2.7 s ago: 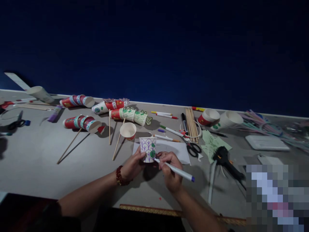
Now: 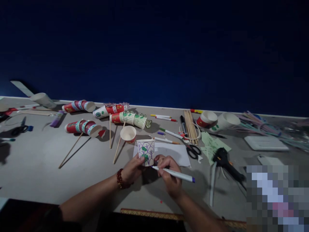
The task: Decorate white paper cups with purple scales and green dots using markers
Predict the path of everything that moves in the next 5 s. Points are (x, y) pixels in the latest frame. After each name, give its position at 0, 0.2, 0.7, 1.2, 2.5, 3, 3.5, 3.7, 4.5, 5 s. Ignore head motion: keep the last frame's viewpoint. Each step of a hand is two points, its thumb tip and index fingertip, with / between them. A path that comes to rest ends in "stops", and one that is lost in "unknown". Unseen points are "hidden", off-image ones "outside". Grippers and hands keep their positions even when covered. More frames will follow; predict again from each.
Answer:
left hand: (144, 158)/(150, 153) (145, 156)/(150, 150) (147, 156)/(152, 145) (146, 156)/(151, 146) (146, 155)/(150, 147) (145, 155)/(150, 145) (145, 155)/(149, 144) (146, 156)/(149, 145) (145, 155)/(149, 147) (144, 155)/(150, 150)

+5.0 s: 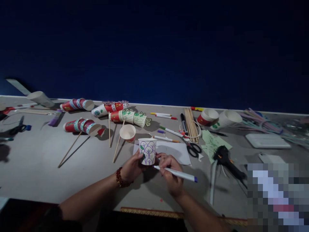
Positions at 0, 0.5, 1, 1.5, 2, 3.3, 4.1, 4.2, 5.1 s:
right hand: (160, 167)/(162, 171) (163, 163)/(163, 166) (162, 162)/(161, 165) (159, 164)/(160, 165) (160, 164)/(160, 166) (160, 164)/(160, 166) (163, 162)/(163, 165) (163, 161)/(162, 164) (161, 164)/(161, 167)

